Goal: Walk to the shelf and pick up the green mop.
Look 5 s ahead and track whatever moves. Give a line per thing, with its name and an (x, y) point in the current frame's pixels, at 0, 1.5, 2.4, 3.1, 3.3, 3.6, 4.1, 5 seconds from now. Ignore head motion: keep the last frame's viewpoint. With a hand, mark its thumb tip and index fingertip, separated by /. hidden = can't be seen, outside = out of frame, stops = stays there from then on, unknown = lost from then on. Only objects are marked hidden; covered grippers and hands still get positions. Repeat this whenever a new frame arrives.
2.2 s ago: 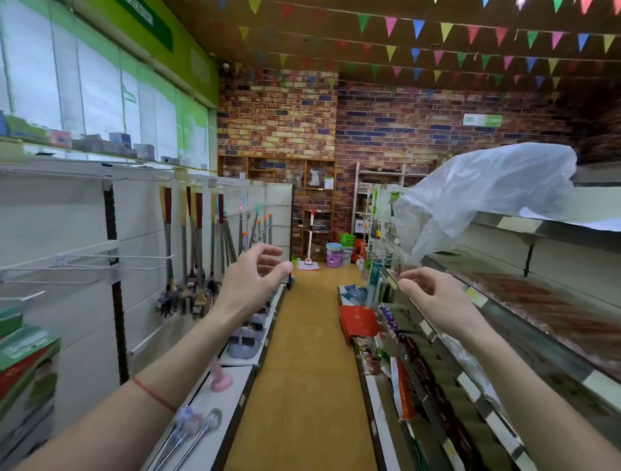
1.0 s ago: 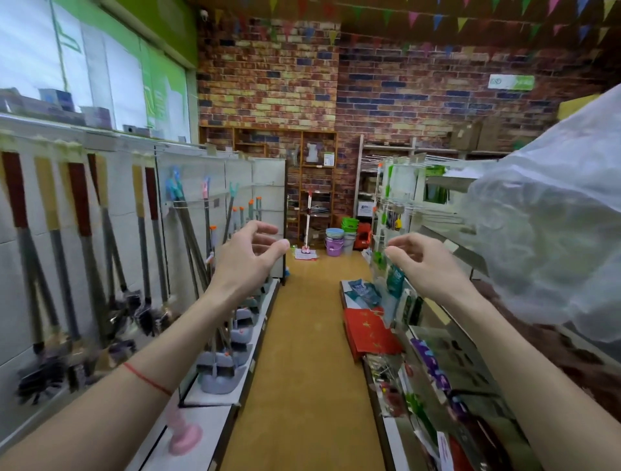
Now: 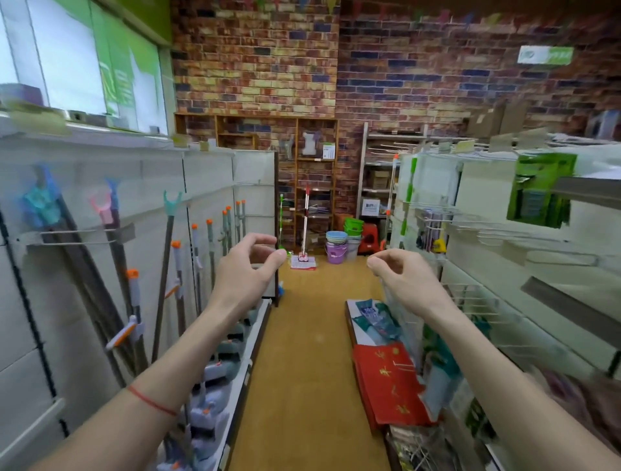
left hand: (283, 250)/(277, 240) (291, 188)/(289, 186) (314, 181)/(312, 181) (350, 183)/(350, 183) (356, 186)/(357, 184) (357, 185)/(360, 185) (353, 187)/(354, 186) (309, 192)/(310, 192)
right hand: (370, 257)/(366, 261) (319, 192)/(319, 193) (332, 185)/(333, 185) (360, 189)/(363, 189) (364, 191)/(367, 192) (366, 190)/(370, 191) (363, 192)/(364, 192) (323, 194)/(322, 194)

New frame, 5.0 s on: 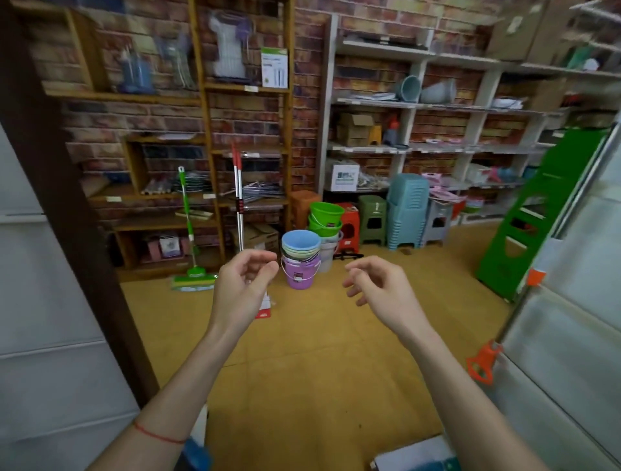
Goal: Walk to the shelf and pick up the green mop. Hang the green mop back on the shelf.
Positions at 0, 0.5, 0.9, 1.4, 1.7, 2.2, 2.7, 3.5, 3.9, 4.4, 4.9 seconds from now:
green sponge mop: (190, 233) (190, 233) (190, 233) (190, 233) (190, 233) (190, 233) (190, 233) (190, 233) (184, 200) (182, 192) (190, 166)
left hand: (272, 265)/(276, 260) (252, 217)/(251, 213) (251, 193)/(250, 191) (224, 170)/(224, 169) (213, 161)/(214, 161) (203, 154)/(203, 153) (188, 157)/(189, 157) (168, 167)/(169, 167) (165, 173)/(166, 173) (164, 167)/(165, 168) (176, 151)/(177, 150)
right hand: (356, 272)/(348, 272) (315, 223)/(309, 223) (299, 196)/(295, 197) (267, 175)/(263, 175) (255, 165)/(252, 164) (239, 158)/(236, 157) (217, 161)/(215, 161) (181, 184)/(186, 185) (181, 190)/(184, 192) (178, 184)/(181, 184) (190, 154)/(193, 154)

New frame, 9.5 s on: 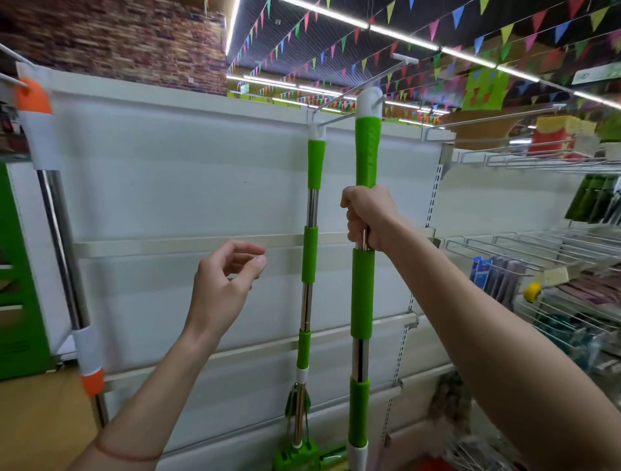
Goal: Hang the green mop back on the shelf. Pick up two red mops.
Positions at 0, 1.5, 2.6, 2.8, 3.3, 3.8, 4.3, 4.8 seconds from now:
green sponge mop: (362, 320) (312, 288) hidden hidden hidden hidden hidden hidden
left hand: (258, 257)/(262, 254) (237, 268)/(239, 265) unknown
right hand: (348, 211)/(358, 204) (312, 233)/(315, 229) outside unknown

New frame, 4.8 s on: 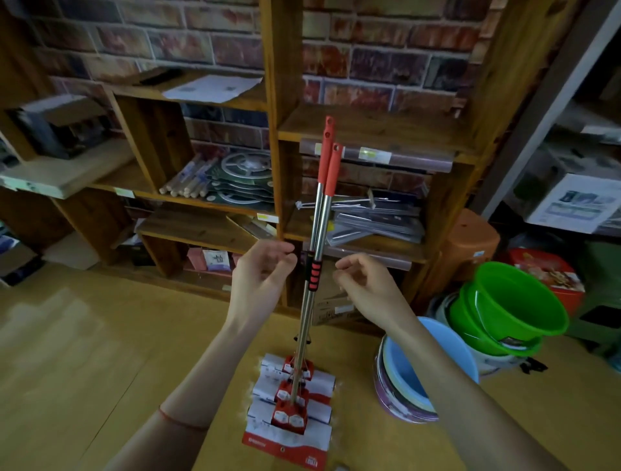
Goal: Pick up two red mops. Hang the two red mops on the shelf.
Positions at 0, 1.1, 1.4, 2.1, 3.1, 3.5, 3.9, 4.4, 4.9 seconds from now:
red mop with red-and-black striped grip: (314, 276) (312, 291) (312, 325) (323, 333) (322, 356) outside outside hidden hidden
red mop with plain black grip: (308, 266) (308, 266) (308, 266) (307, 273) (292, 317) (349, 392) outside hidden hidden
left hand: (290, 254)/(292, 250) (270, 218)/(273, 217) (299, 215)/(303, 212) (322, 208)/(318, 215) (320, 253)/(298, 255) (447, 343)/(402, 338) unknown
right hand: (334, 272)/(334, 268) (311, 220)/(312, 228) (314, 261)/(318, 262) (336, 271)/(345, 274) (325, 268)/(333, 280) (467, 443)/outside unknown

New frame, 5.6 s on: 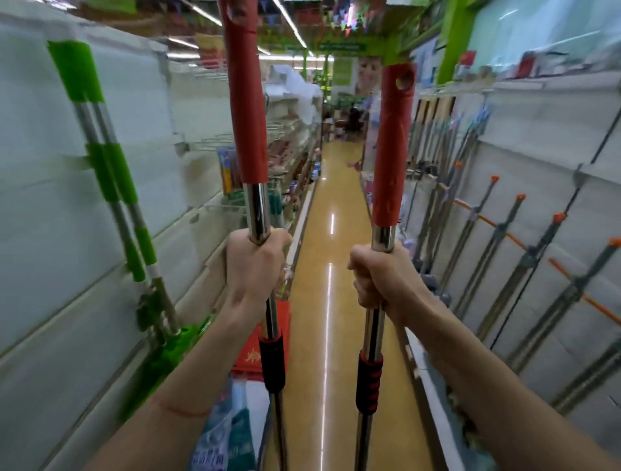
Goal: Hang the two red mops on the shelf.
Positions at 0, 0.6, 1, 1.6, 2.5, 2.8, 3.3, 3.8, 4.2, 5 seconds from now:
red mop with red-and-black striped grip: (368, 385) (363, 243) (344, 202) (305, 179) (275, 175) (271, 177) (263, 179) (266, 177) (249, 179) (208, 178)
red mop with plain black grip: (273, 363) (314, 230) (310, 198) (281, 180) (272, 178) (275, 180) (274, 183) (271, 178) (272, 177) (260, 174)
left hand: (287, 237)/(273, 254) (317, 171)/(315, 177) (301, 154)/(301, 159) (261, 140)/(265, 143) (236, 130)/(246, 132) (238, 130)/(247, 134) (232, 133)/(245, 135) (232, 130)/(247, 135) (235, 131)/(247, 137) (228, 133)/(229, 144)
right hand: (347, 263)/(367, 270) (354, 191)/(365, 191) (324, 164)/(335, 162) (278, 148)/(290, 145) (241, 133)/(247, 128) (235, 133)/(242, 126) (226, 134)/(233, 126) (230, 132)/(240, 124) (212, 132)/(221, 124) (171, 129)/(177, 121)

